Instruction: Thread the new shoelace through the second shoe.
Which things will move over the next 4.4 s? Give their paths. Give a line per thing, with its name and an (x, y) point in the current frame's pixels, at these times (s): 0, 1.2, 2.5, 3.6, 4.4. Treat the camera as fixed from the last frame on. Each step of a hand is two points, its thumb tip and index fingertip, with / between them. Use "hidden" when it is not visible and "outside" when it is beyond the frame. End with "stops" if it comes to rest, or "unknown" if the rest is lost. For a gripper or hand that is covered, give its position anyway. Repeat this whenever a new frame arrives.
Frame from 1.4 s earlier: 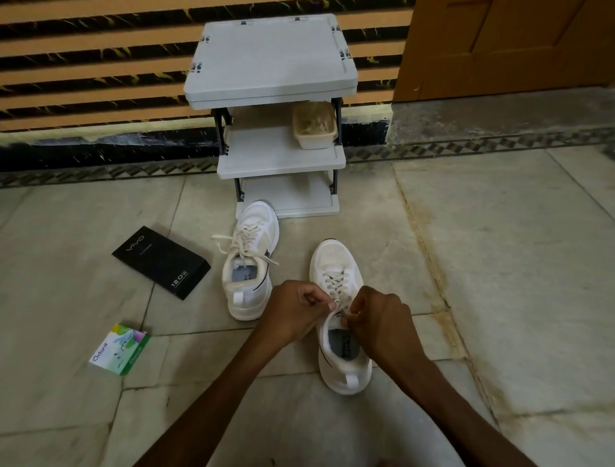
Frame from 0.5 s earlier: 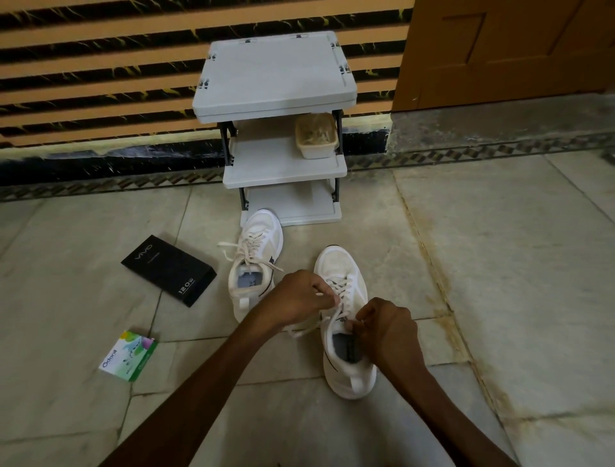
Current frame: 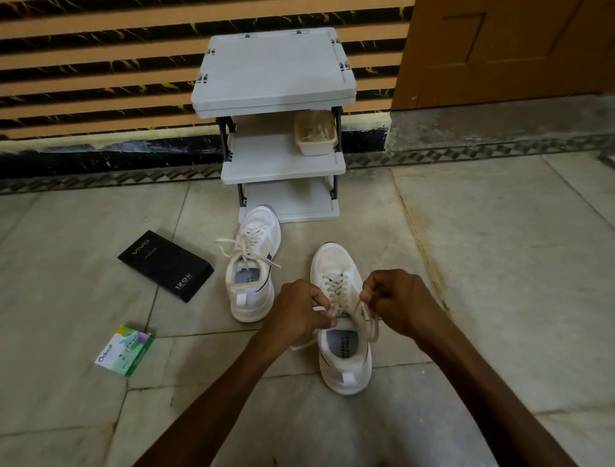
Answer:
white shoelace: (341, 310) (340, 202) (401, 320) (411, 304) (367, 257)
left hand: (338, 324)/(332, 309) (297, 79)/(311, 82) (392, 307)/(385, 306) (398, 307)/(386, 273) (366, 270)/(352, 234)
right hand: (370, 300)/(364, 304) (346, 88)/(336, 87) (431, 269)/(428, 266) (438, 273)/(435, 273) (425, 208)/(417, 204)

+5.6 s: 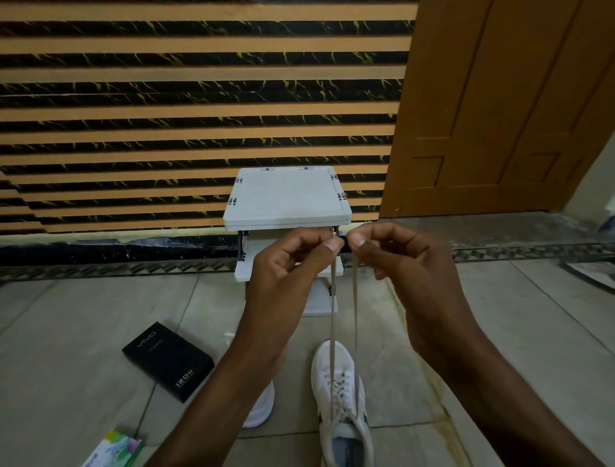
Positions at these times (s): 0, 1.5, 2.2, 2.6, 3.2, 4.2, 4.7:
white shoelace: (344, 318) (343, 399) (334, 385) (338, 383) (339, 387) stops
left hand: (333, 243)/(344, 240) (335, 402)/(328, 415) (324, 349)/(316, 341) (332, 370)/(346, 362) (337, 393)/(332, 389) (344, 397)/(331, 391) (343, 394)/(331, 388)
right hand: (357, 240)/(351, 237) (352, 397)/(356, 408) (336, 380)/(347, 398) (341, 389)/(348, 394) (341, 393)/(348, 395) (347, 389)/(347, 387) (356, 388)/(352, 385)

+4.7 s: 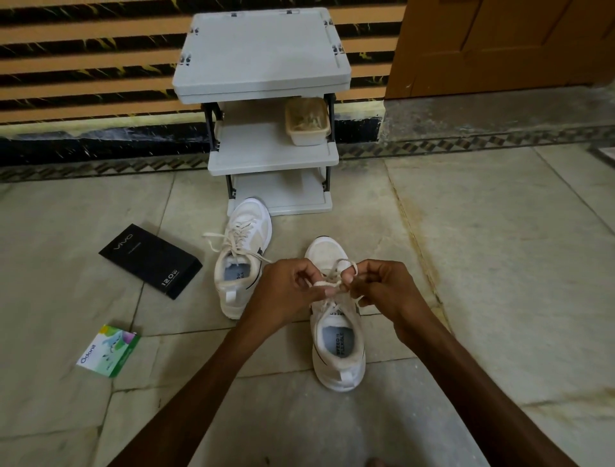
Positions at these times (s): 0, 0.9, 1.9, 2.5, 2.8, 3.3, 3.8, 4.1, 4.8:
white shoelace: (333, 284) (334, 306) (336, 312) (338, 288) (334, 283) (334, 278) (338, 280) (339, 280) (327, 285)
left hand: (334, 290)/(321, 285) (287, 304)/(284, 302) (317, 305)/(320, 299) (318, 284)/(326, 287) (324, 265)/(328, 259) (327, 265)/(323, 253) (336, 278)/(341, 251) (335, 289)/(346, 253) (327, 291)/(326, 261)
right hand: (348, 284)/(344, 281) (381, 288)/(383, 308) (362, 314)/(355, 314) (365, 280)/(354, 292) (349, 271)/(343, 266) (349, 259)/(340, 255) (348, 276)/(332, 271) (343, 276)/(336, 272) (329, 294)/(330, 263)

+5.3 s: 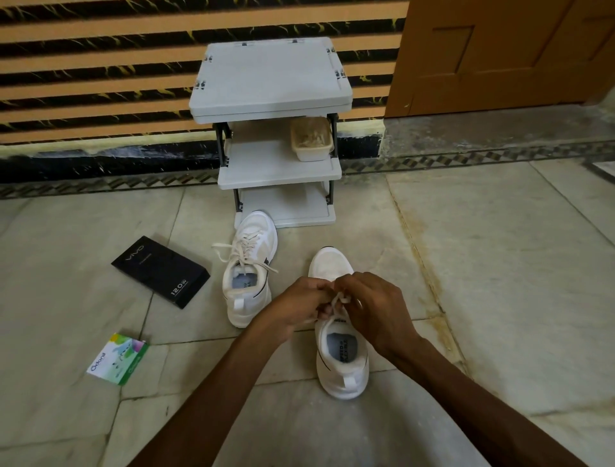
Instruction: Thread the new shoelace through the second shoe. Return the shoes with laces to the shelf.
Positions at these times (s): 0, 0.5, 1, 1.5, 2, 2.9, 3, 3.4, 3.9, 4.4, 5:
white sneaker: (338, 322) (338, 322) (338, 322) (338, 322) (338, 322) (338, 322) (338, 322) (293, 261) (293, 262) (295, 263) (291, 234)
white shoelace: (338, 300) (336, 305) (338, 309) (343, 316) (342, 316) (308, 280) (308, 280) (281, 248) (280, 247) (282, 249) (261, 193)
left hand: (333, 297)/(344, 300) (316, 284)/(315, 291) (318, 288)/(311, 291) (317, 277)/(323, 252) (309, 283)/(319, 262) (269, 299)/(254, 272) (263, 304)/(250, 272) (258, 303)/(257, 273) (276, 304)/(238, 249) (277, 300)/(257, 272) (250, 287)/(232, 258)
right hand: (345, 301)/(341, 291) (367, 305)/(363, 300) (364, 283)/(354, 300) (359, 294)/(359, 328) (362, 306)/(363, 339) (306, 345)/(309, 312) (298, 332)/(302, 304) (287, 302)/(291, 274) (294, 308)/(291, 275) (300, 312)/(291, 280) (302, 273)/(301, 229)

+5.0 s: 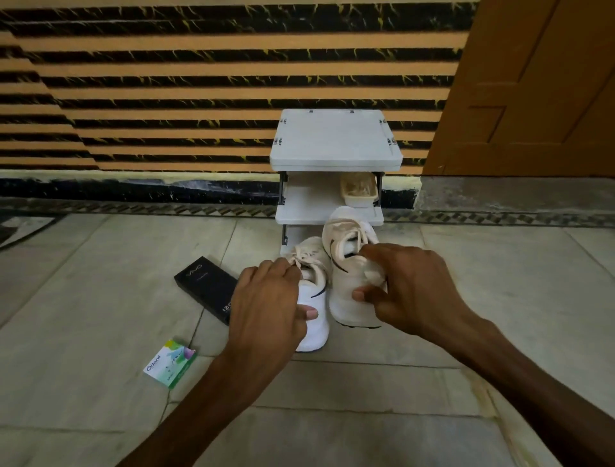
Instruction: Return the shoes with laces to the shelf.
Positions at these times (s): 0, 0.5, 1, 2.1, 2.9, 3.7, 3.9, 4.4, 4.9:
white sneaker: (353, 265) (370, 156) (356, 117) (352, 114) (353, 102) stops
white sneaker: (306, 292) (293, 204) (310, 125) (315, 127) (330, 124) stops
white shoelace: (350, 229) (374, 77) (357, 66) (349, 72) hidden hidden hidden hidden hidden
black Vivo box: (208, 287) (208, 287) (208, 287) (208, 287) (208, 287) (199, 241) (182, 146) outside outside
small green and white Odonil box: (170, 363) hidden hidden hidden hidden (179, 298) (150, 204) outside outside
left hand: (312, 305)/(300, 279) (296, 216)/(280, 186) (324, 114)/(309, 85) (330, 109)/(323, 86) (253, 234)/(262, 231) (187, 304)/(175, 281) (159, 203)/(144, 185) unknown
right hand: (358, 299)/(361, 261) (377, 191)/(392, 155) (348, 130)/(355, 97) (348, 115)/(354, 86) (290, 237)/(285, 240) (205, 280)/(226, 250) (187, 192)/(214, 159) unknown

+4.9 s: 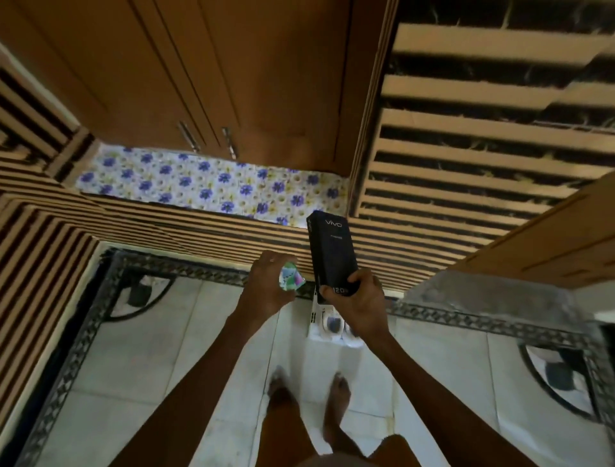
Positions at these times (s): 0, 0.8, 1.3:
black Vivo box: (332, 254) (319, 163) (320, 167)
small green and white Odonil box: (291, 277) (305, 195) (306, 201)
left hand: (295, 294)/(293, 265) (295, 203)/(308, 183) (296, 208)/(308, 192)
right hand: (321, 290)/(348, 281) (309, 202)/(336, 202) (324, 218)/(329, 199)

